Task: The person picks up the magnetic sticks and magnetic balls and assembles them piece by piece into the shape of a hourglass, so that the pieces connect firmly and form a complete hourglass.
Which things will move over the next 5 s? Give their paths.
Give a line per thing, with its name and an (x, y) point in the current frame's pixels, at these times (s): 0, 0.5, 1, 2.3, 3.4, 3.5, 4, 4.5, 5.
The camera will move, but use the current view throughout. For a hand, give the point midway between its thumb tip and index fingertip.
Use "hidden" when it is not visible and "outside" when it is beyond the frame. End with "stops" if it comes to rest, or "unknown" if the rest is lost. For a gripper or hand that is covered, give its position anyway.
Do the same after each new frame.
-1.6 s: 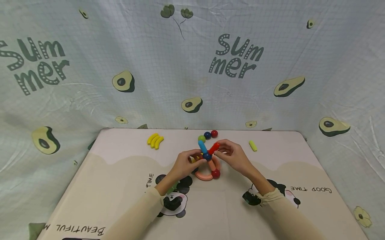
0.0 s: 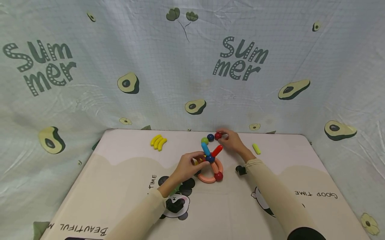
red magnetic ball: (218, 136) (219, 137) (221, 138) (221, 135) (201, 140) stops
right hand: (215, 136) (216, 137) (219, 139) (218, 137) (199, 140) (199, 140) (202, 135) (212, 134) (209, 138)

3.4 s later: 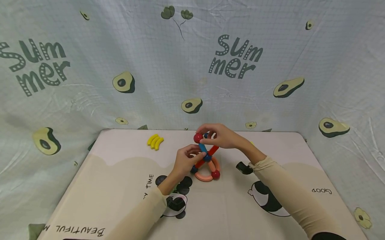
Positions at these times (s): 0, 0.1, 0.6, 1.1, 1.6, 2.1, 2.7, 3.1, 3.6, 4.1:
dark blue magnetic ball: (206, 135) (206, 135) (206, 135) (206, 135) (207, 136) (208, 137) (217, 138) (224, 140) (227, 141) (224, 141)
right hand: (196, 139) (196, 139) (199, 134) (209, 132) (205, 136) (206, 137) (215, 139) (222, 141) stops

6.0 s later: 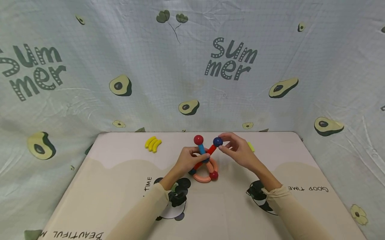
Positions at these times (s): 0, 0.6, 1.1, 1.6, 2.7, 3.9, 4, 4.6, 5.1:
left hand: (206, 154) (206, 155) (205, 155) (206, 155) (205, 155) (199, 148) (198, 149) (172, 143) (154, 143)
right hand: (216, 143) (231, 138) (250, 139) (247, 140) (244, 140) (204, 154) (202, 155) stops

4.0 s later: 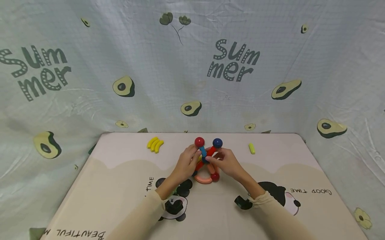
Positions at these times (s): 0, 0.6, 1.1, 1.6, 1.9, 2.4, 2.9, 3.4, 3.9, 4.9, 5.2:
red magnetic ball: (199, 142) (199, 142) (199, 142) (199, 142) (199, 142) (199, 142) (199, 142) (199, 142) (196, 147) (192, 150) (191, 151)
curved yellow magnetic stick: (158, 145) (159, 144) (159, 143) (161, 145) (166, 144) (189, 136) (199, 135) (200, 135) (202, 137) (201, 141) (201, 142)
left hand: (200, 150) (174, 144) (156, 144) (157, 145) (166, 144) (190, 133) (199, 132) (201, 133) (202, 135) (201, 138) (201, 139)

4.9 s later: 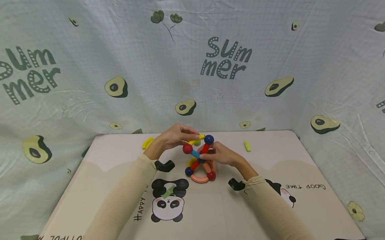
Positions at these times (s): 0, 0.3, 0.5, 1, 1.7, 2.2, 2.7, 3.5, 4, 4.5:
left hand: (196, 136) (196, 138) (196, 138) (196, 138) (196, 139) (197, 138) (190, 135) (168, 146) (175, 152) (189, 154)

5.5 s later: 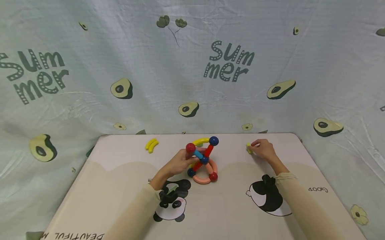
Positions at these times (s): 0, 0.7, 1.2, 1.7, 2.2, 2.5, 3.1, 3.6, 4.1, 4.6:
short lime green magnetic stick: (249, 148) (238, 150) (221, 158) (208, 159) stops
right hand: (247, 147) (235, 151) (219, 159) (206, 160) (204, 160) (205, 160) (204, 159) (212, 159) (210, 144) (196, 143)

